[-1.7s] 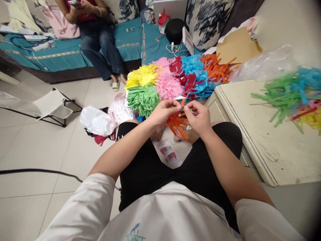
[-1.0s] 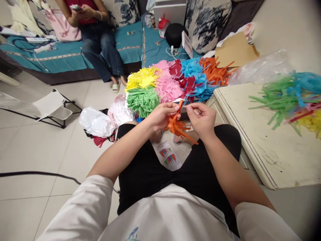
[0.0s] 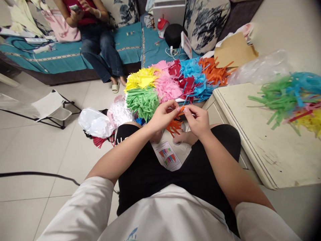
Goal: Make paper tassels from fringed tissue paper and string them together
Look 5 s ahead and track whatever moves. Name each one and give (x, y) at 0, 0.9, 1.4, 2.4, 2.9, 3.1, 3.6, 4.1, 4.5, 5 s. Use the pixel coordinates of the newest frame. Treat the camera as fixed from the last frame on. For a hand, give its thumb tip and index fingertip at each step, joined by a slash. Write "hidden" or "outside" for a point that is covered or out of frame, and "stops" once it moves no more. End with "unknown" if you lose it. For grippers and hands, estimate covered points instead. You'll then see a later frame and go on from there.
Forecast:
orange paper tassel: (174, 125) (175, 155) (181, 153) stops
blue paper tassel: (304, 84) (304, 84) (304, 84) outside outside outside (165, 125) (169, 124) (162, 97) (146, 102)
thin white string: (181, 108) (164, 121) (175, 121) (175, 121) (165, 130) (170, 128) (176, 108) (177, 106) (173, 122) (176, 116)
left hand: (188, 109)/(177, 112) (162, 85)/(155, 92) (174, 104)/(168, 105) (187, 106)/(177, 104) (186, 105)/(178, 107) (186, 107)/(181, 110) (181, 109)/(179, 110) (184, 107)/(178, 108) (155, 85)/(153, 86) (156, 86)/(148, 88)
right hand: (181, 108)/(179, 113) (168, 132)/(162, 123) (182, 115)/(179, 116) outside unknown

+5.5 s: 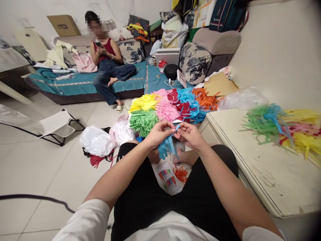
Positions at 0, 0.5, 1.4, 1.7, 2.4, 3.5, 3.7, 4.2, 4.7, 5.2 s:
blue paper tassel: (168, 145) (167, 142) (168, 146) (168, 139) (173, 142) (170, 144) (168, 146) (171, 169) (182, 172) (182, 172)
thin white string: (177, 137) (175, 138) (177, 145) (176, 145) (177, 141) (177, 143) (173, 129) (160, 149) (164, 136) (171, 142)
left hand: (179, 130)/(173, 129) (179, 133)/(173, 130) (169, 128)/(168, 126) (170, 130)/(169, 127) (180, 133)/(173, 131) (180, 130)/(173, 131) (173, 122)/(168, 125) (135, 98)/(137, 103) (160, 108)/(154, 114) (168, 120)/(161, 119)
right hand: (175, 129)/(177, 129) (175, 129)/(177, 130) (171, 129)/(176, 120) (170, 129)/(176, 121) (174, 126)/(177, 120) (174, 128)/(176, 121) (171, 131)/(174, 126) (172, 153)/(167, 148) (173, 148)/(165, 150) (263, 126)/(260, 126)

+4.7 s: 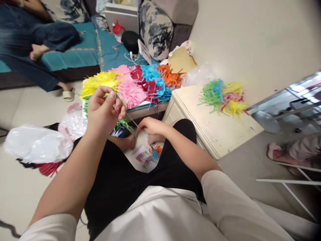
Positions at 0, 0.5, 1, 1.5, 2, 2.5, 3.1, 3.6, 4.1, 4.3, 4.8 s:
yellow paper tassel: (233, 88) (233, 88) (233, 88) (233, 88) (229, 88) (269, 0) (136, 115) (165, 100) (216, 83) stops
red paper tassel: (227, 107) (227, 107) (227, 107) (227, 107) (227, 107) (227, 107) (227, 107) (227, 107) (227, 107) (250, 102) (275, 81)
thin white string: (130, 118) (134, 123) (137, 122) (139, 124) (138, 122) (133, 119) (135, 119) (136, 124) (142, 131) stops
left hand: (114, 83)/(107, 93) (125, 98)/(117, 98) (128, 107)/(121, 98) (132, 107)/(122, 101) (131, 102)/(124, 99) (128, 94)/(122, 98) (141, 105)/(136, 110) (142, 106)/(137, 110) (149, 112)/(142, 114) stops
right hand: (145, 129)/(136, 133) (214, 96)/(212, 97) (221, 111)/(218, 104) (247, 101)/(241, 96) (229, 98)/(230, 97) (256, 30)/(250, 23) (137, 107)/(142, 107) (177, 86)/(180, 88) (244, 105)/(243, 106) (235, 109)/(235, 110) (271, 85)/(260, 89)

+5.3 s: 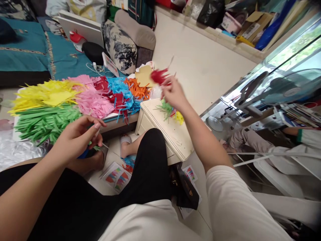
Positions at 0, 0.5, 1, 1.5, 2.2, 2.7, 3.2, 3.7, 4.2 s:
red paper tassel: (160, 76) (101, 135) (100, 141) (99, 137) (101, 143) (96, 144) (98, 145) (100, 145) (101, 144)
thin white string: (104, 145) (104, 132) (104, 121) (101, 120) (108, 124) (107, 128) (109, 132) stops
left hand: (108, 124)/(102, 126) (96, 124)/(97, 124) (103, 118)/(100, 123) (103, 118)/(98, 122) (105, 120)/(100, 120) (107, 122)/(100, 123) (109, 125)/(104, 126) (108, 124)/(105, 126) (102, 126)/(105, 127)
right hand: (155, 85)/(160, 87) (96, 120)/(96, 124) (100, 113)/(106, 118) (94, 121)/(105, 122) (99, 116)/(107, 111) (96, 120)/(102, 120) (98, 120)/(105, 120) (96, 122)/(103, 121) (96, 123)/(102, 121)

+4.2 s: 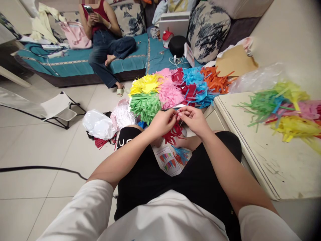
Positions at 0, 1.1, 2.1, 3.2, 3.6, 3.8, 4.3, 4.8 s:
red paper tassel: (173, 133) (173, 128) (167, 129) (170, 129) (172, 129) (172, 130) (172, 125) (167, 137)
thin white string: (181, 123) (180, 125) (178, 127) (179, 119) (179, 118) (179, 118) (175, 116) (173, 123)
left hand: (175, 117)/(177, 118) (177, 115)/(174, 115) (177, 114)/(171, 117) (182, 117)/(173, 112) (177, 115)/(178, 113) (176, 113)/(175, 115) (179, 108)/(172, 111) (168, 95)/(164, 101)
right hand: (174, 114)/(177, 113) (173, 116)/(179, 105) (172, 118)/(177, 109) (175, 112)/(179, 113) (175, 113)/(179, 114) (174, 114)/(179, 113) (171, 116)/(177, 117) (173, 136)/(171, 136)

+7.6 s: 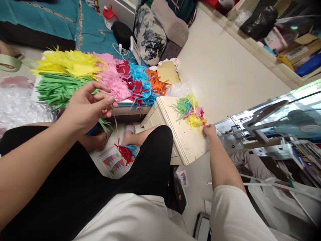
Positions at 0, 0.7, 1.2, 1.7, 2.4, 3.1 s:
thin white string: (116, 125) (119, 118) (119, 123) (118, 126) (118, 123) (121, 123)
left hand: (118, 101)/(107, 92) (123, 102)/(115, 101) (122, 102)/(113, 100) (123, 103)/(114, 101) (123, 106)/(114, 102) (127, 109)/(115, 102)

